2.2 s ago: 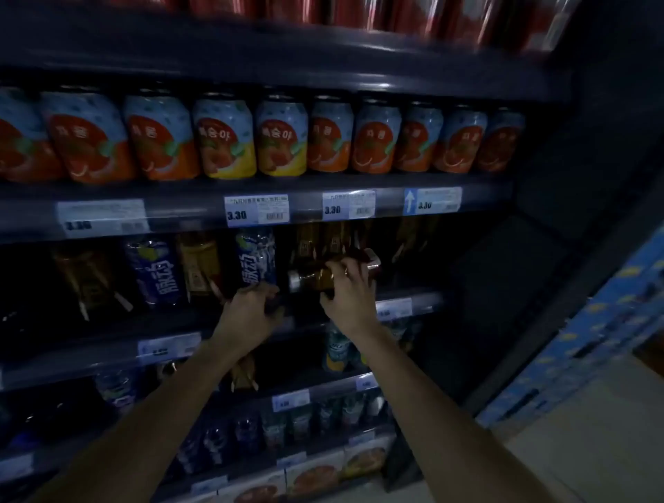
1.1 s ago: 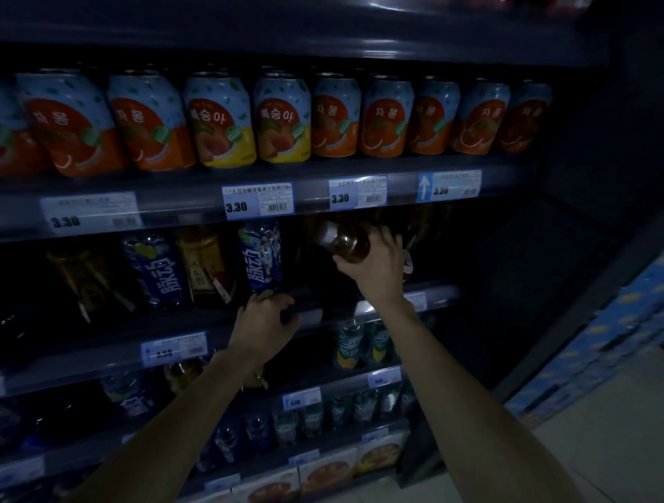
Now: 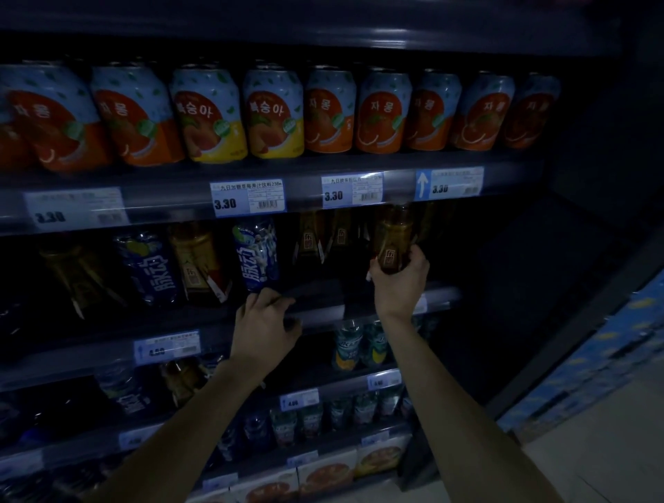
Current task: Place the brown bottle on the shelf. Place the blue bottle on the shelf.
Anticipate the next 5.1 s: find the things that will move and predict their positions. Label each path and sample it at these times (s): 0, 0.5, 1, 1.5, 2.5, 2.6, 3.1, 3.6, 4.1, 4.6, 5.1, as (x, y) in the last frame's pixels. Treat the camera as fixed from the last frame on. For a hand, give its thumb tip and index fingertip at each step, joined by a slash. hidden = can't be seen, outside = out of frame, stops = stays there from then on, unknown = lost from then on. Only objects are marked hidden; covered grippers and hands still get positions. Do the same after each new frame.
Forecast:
brown drink bottle: (394, 241) (380, 231) (374, 235) stops
blue drink bottle: (8, 314) (8, 314) (8, 314) (8, 314) (8, 314) (8, 314) outside outside outside outside outside
left hand: (300, 320)/(291, 299) (300, 320)/(291, 300) (299, 317)/(288, 297) (250, 299)/(241, 276) outside outside outside outside outside outside outside
right hand: (373, 259)/(407, 245) (370, 244)/(392, 238) (371, 240)/(392, 234) (305, 260)/(328, 254) (17, 353)/(50, 323) (23, 354)/(55, 325) (48, 367)/(69, 343) (52, 373)/(70, 342) stops

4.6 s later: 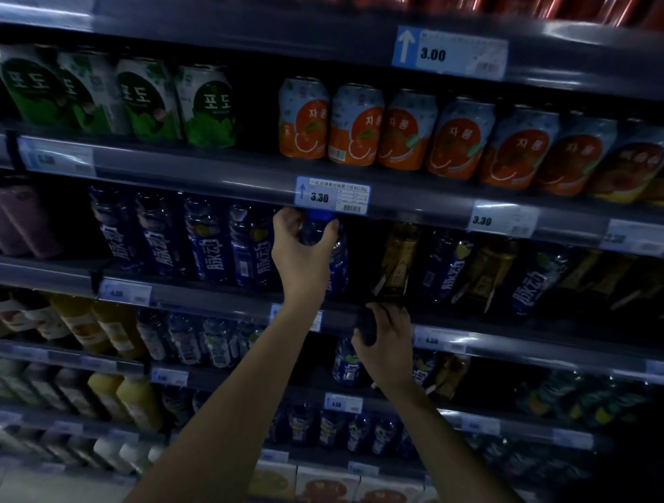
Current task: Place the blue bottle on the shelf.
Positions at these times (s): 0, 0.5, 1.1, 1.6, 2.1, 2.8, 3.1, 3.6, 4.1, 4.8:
blue drink bottle: (326, 254) (334, 251) (337, 252) (345, 249) stops
left hand: (336, 221)/(305, 208) (352, 249)/(319, 225) (346, 275)/(316, 257) (354, 271)/(322, 253) (347, 283)/(319, 263) (289, 353)/(275, 339) (280, 388)/(270, 376) (287, 383)/(276, 371) (283, 376)/(270, 368) (278, 365)/(263, 354)
right hand: (358, 332)/(370, 310) (359, 330)/(371, 306) (354, 333)/(367, 307) (354, 331)/(368, 307) (356, 332)/(368, 303) (318, 392)/(331, 360) (302, 405)/(316, 380) (305, 411)/(321, 387) (307, 406)/(324, 378) (310, 411)/(323, 380)

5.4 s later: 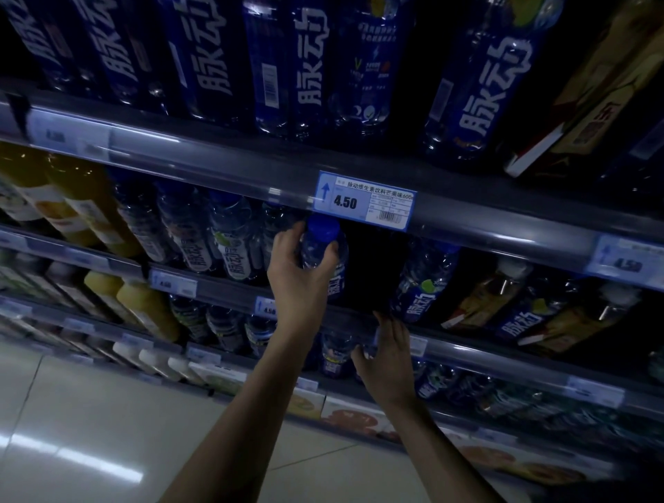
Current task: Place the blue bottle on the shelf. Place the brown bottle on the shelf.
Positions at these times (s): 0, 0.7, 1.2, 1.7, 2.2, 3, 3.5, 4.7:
blue drink bottle: (325, 257) (332, 260) (334, 258) (364, 267) (368, 268) (374, 268) stops
left hand: (333, 242)/(315, 221) (343, 274)/(308, 250) (332, 288)/(316, 270) (358, 293)/(348, 276) (360, 296)/(344, 275) (419, 334)/(402, 307) (500, 325)/(462, 292) (506, 320)/(465, 292)
right hand: (359, 347)/(376, 310) (355, 348)/(375, 311) (352, 347)/(374, 312) (352, 349)/(375, 311) (353, 350)/(374, 312) (438, 351)/(464, 318) (540, 349)/(572, 335) (544, 333)/(588, 330)

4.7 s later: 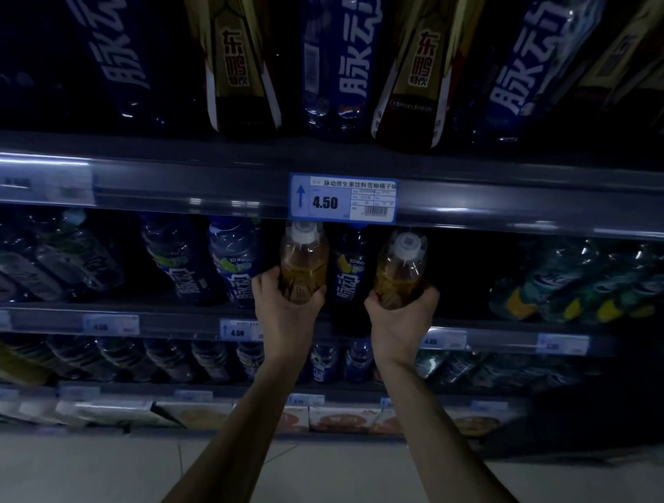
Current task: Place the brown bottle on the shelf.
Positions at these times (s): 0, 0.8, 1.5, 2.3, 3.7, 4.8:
brown drink bottle: (304, 264) (394, 281) outside outside outside outside
brown drink bottle: (400, 272) (523, 278) outside outside outside outside
left hand: (324, 286)/(285, 265) (420, 340)/(370, 287) outside outside/(615, 50) outside outside
right hand: (370, 291)/(411, 280) (451, 316)/(526, 296) outside outside outside outside

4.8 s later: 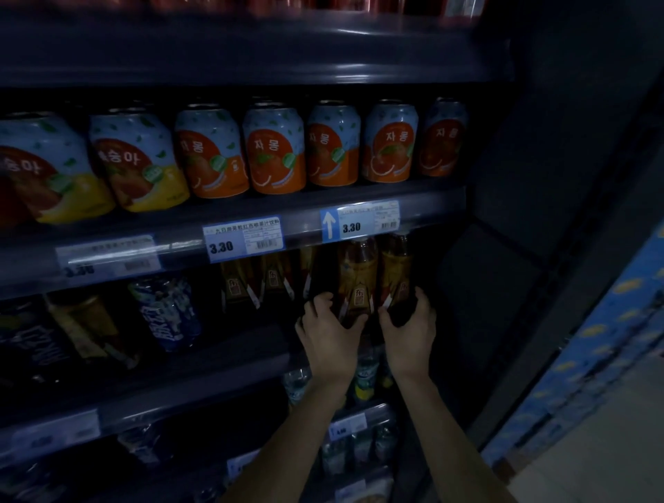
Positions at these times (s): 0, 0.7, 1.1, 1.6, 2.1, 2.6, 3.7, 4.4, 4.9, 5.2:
brown drink bottle: outside outside outside outside outside outside outside outside (178, 345) (221, 320)
brown drink bottle: (93, 330) (93, 330) (93, 330) (93, 330) (95, 323) (107, 320) (95, 333) (157, 355) (286, 335) (323, 315)
left hand: (365, 312)/(333, 297) (248, 347)/(227, 325) (60, 417)/(38, 392) outside outside outside outside (29, 421)/outside (207, 387)/(166, 356) (251, 352)/(205, 327)
right hand: (381, 307)/(414, 285) (294, 335)/(319, 315) (133, 382)/(167, 352) (44, 378)/(86, 347) (60, 349)/(116, 320) (69, 346)/(128, 312) (51, 371)/(108, 340) (109, 396)/(173, 359) (251, 374)/(293, 346) (293, 350)/(340, 319)

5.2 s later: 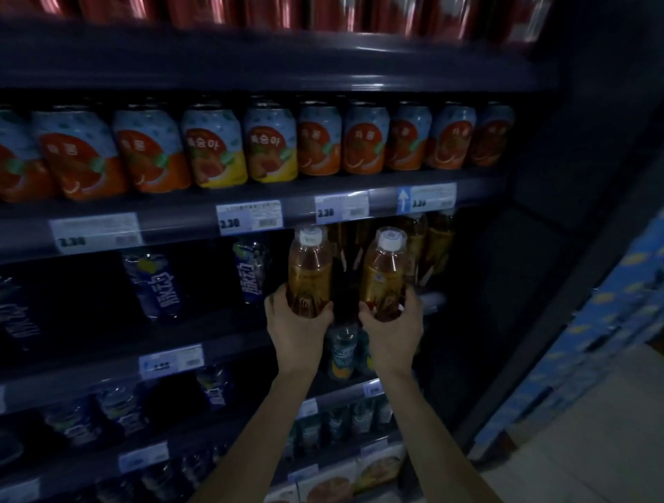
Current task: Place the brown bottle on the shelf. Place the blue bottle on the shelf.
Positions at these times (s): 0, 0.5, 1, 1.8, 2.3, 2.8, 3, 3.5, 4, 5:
brown drink bottle: (309, 274) (314, 262) (316, 259) (316, 264) (324, 263) stops
brown drink bottle: (385, 276) (371, 256) (358, 254) (359, 258) stops
left hand: (332, 300)/(293, 280) (335, 279)/(291, 266) (336, 273)/(292, 260) (331, 286)/(296, 270) (338, 284)/(302, 271) (334, 287)/(304, 273) (321, 290)/(297, 275) (261, 303)/(243, 287) (157, 315)/(131, 301) (169, 298)/(133, 284)
right hand: (362, 302)/(398, 280) (353, 271)/(391, 251) (342, 267)/(374, 248) (346, 278)/(376, 259) (347, 277)/(378, 261) (346, 280)/(378, 262) (349, 279)/(376, 262) (300, 290)/(324, 273) (219, 304)/(247, 280) (238, 281)/(274, 257)

